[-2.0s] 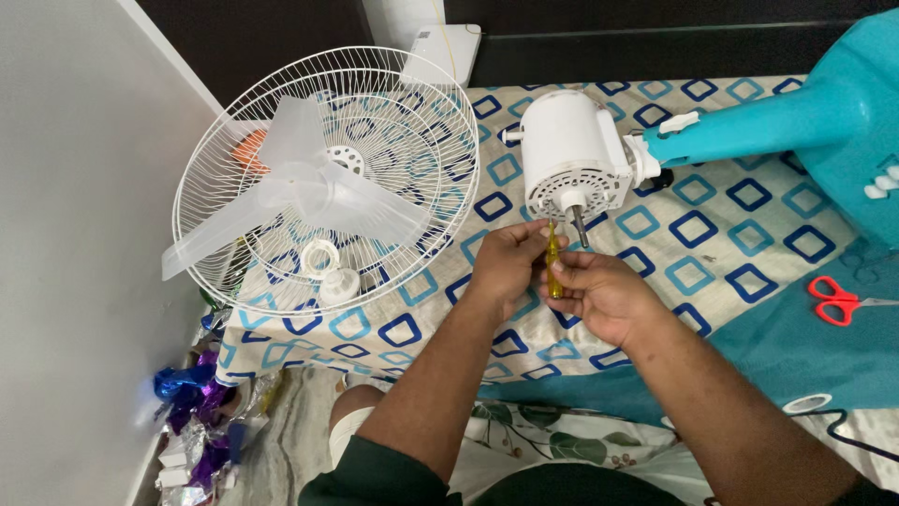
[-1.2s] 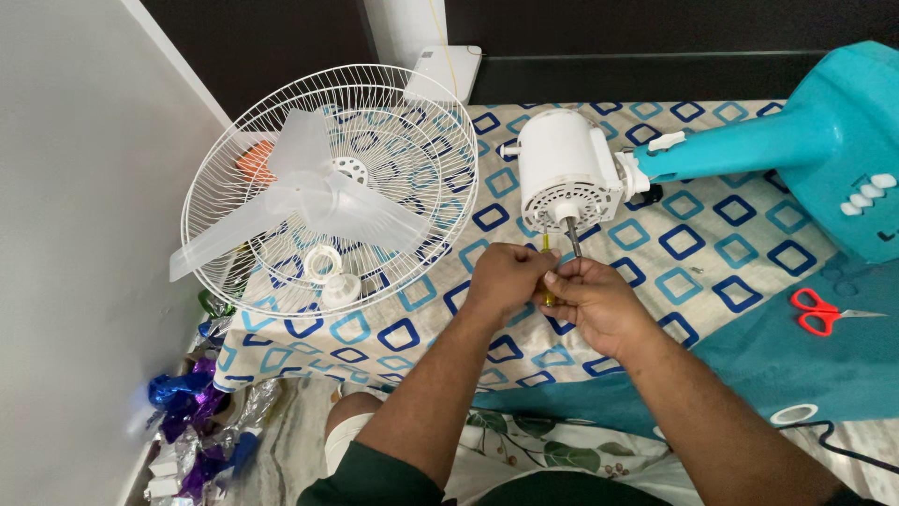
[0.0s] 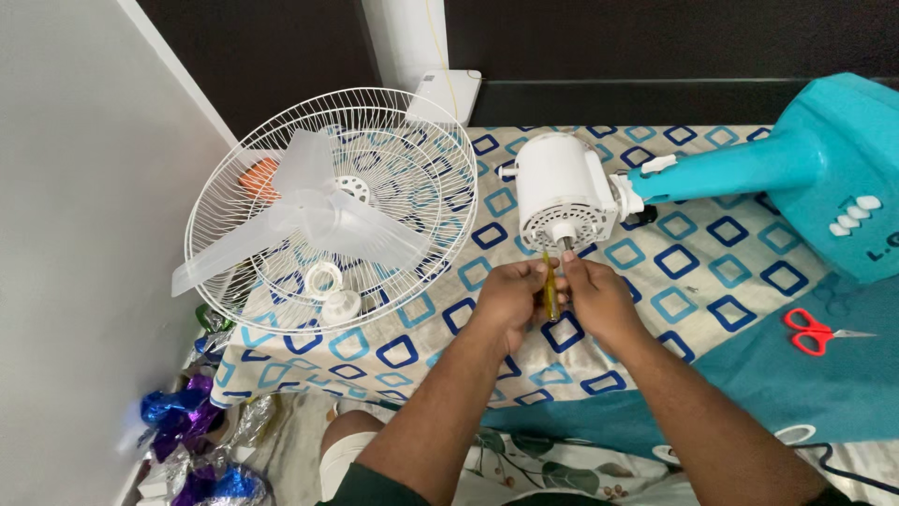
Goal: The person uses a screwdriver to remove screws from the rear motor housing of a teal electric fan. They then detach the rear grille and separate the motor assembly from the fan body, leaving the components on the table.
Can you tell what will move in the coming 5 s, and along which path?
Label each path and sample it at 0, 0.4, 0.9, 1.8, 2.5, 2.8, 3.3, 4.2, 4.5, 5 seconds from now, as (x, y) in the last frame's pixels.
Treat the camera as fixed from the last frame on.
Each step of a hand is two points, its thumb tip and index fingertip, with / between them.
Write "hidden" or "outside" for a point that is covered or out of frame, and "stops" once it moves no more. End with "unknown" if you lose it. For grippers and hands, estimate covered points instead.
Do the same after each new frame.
right hand: (566, 255)/(553, 286) (565, 290)/(545, 305) (553, 288)/(552, 302) (562, 293)/(554, 302) (577, 298)/(556, 302) (562, 295)/(552, 299) stops

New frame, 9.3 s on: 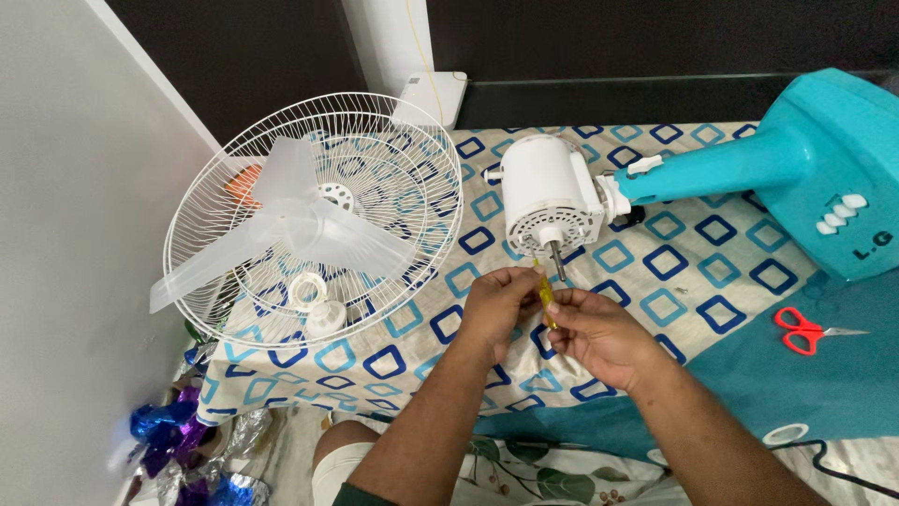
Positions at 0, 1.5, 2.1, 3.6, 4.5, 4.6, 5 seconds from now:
yellow-handled screwdriver: (545, 292) (622, 261) (622, 259) (623, 261) (612, 271) (611, 270) (634, 276)
small metal screw: hidden hidden hidden (530, 246) (523, 300) (527, 304) (605, 322)
left hand: (537, 271)/(540, 281) (527, 269)/(534, 265) (523, 237)/(534, 242) (531, 243)/(535, 249) (546, 305)/(550, 307) (552, 309)/(553, 309) (608, 340)/(597, 335)
right hand: (551, 303)/(544, 301) (619, 268)/(621, 250) (621, 266)/(623, 253) (619, 266)/(624, 255) (611, 269)/(625, 256) (623, 255)/(631, 252) (617, 353)/(602, 308)

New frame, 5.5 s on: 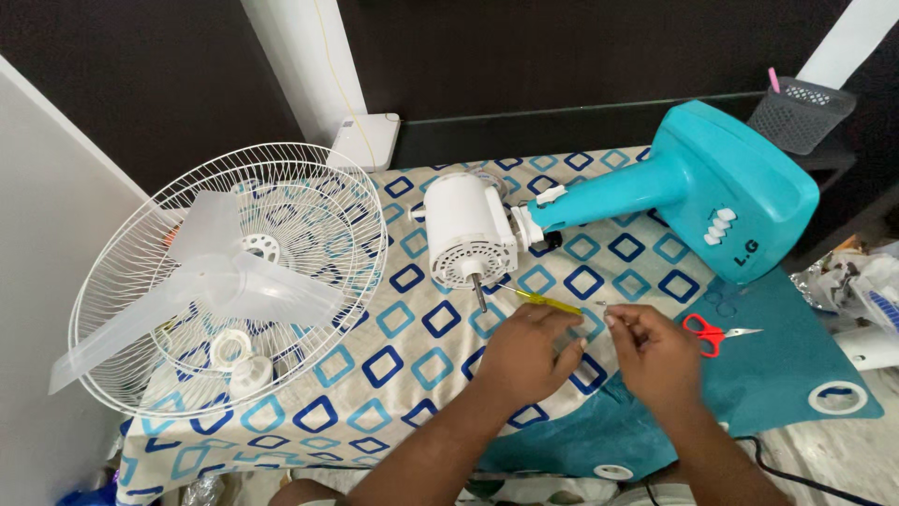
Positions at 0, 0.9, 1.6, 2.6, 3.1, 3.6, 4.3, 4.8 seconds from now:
yellow-handled screwdriver: (551, 304) (541, 310) (543, 320) hidden hidden (618, 318) (627, 296) (535, 318)
small metal screw: (603, 304) (607, 308) hidden hidden hidden hidden hidden (658, 359)
left hand: (581, 346)/(579, 322) (580, 362)/(563, 327) (569, 352)/(553, 326) (583, 341)/(585, 326) (483, 309)/(475, 281) (450, 306)/(422, 271) stops
right hand: (612, 319)/(614, 310) (604, 317)/(604, 302) (618, 311)/(624, 300) (590, 325)/(585, 308) (621, 321)/(608, 309) (608, 312)/(612, 300) (626, 308)/(635, 289) (536, 310)/(533, 300)

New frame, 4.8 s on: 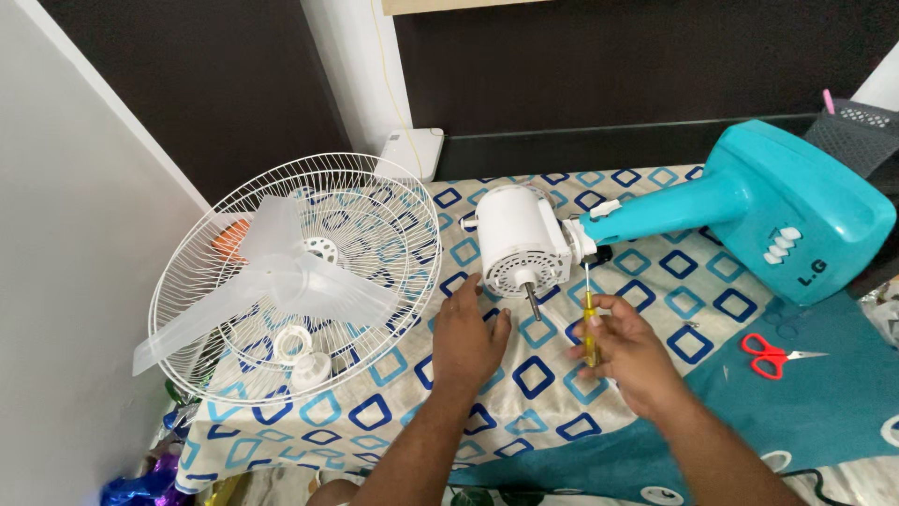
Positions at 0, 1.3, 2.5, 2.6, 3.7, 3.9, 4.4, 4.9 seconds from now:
yellow-handled screwdriver: (589, 326) (546, 323) stops
left hand: (505, 315)/(476, 276) (555, 367)/(540, 299) (558, 364)/(532, 296) (559, 365)/(533, 297) (553, 363)/(541, 307) stops
right hand: (591, 318)/(586, 308) (560, 330)/(545, 329) (551, 331)/(544, 338) (547, 329)/(541, 335) (557, 329)/(539, 338) (558, 341)/(537, 340) (556, 345)/(536, 340) (563, 339)/(546, 337)

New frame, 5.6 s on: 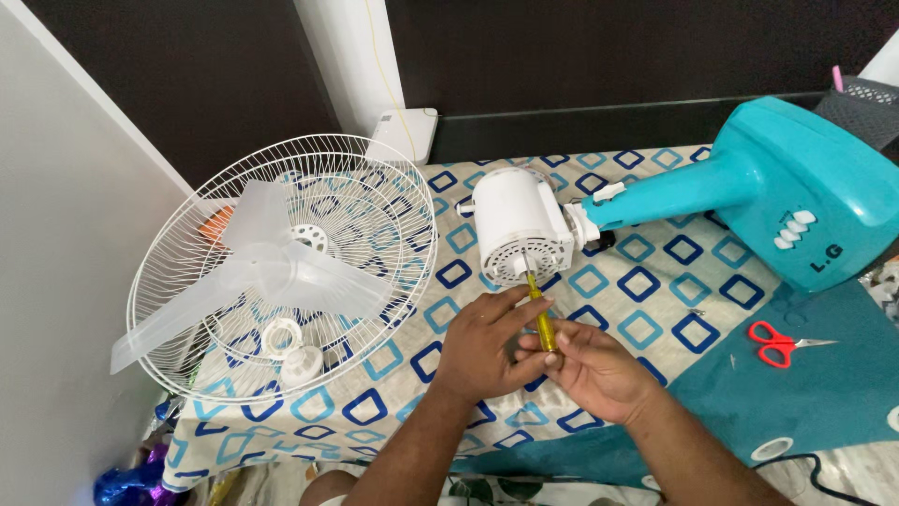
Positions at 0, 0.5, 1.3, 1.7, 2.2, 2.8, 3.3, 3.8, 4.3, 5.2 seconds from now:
yellow-handled screwdriver: (541, 313) (540, 314) (542, 310) (544, 308) (541, 309) (557, 306) (598, 297) (593, 305) stops
left hand: (554, 359)/(546, 299) (555, 359)/(546, 299) (555, 354)/(543, 296) (553, 357)/(545, 298) (553, 356)/(543, 294) (522, 315)/(512, 277) (517, 309)/(510, 288) (517, 288)/(506, 273) (530, 261)/(517, 257) (527, 259)/(515, 256)
right hand: (562, 336)/(539, 330) (564, 338)/(539, 325) (557, 318)/(548, 331) (551, 323)/(550, 325) (560, 317)/(555, 323) (568, 337)/(550, 326) (592, 312)/(609, 308) (588, 318)/(605, 316) stops

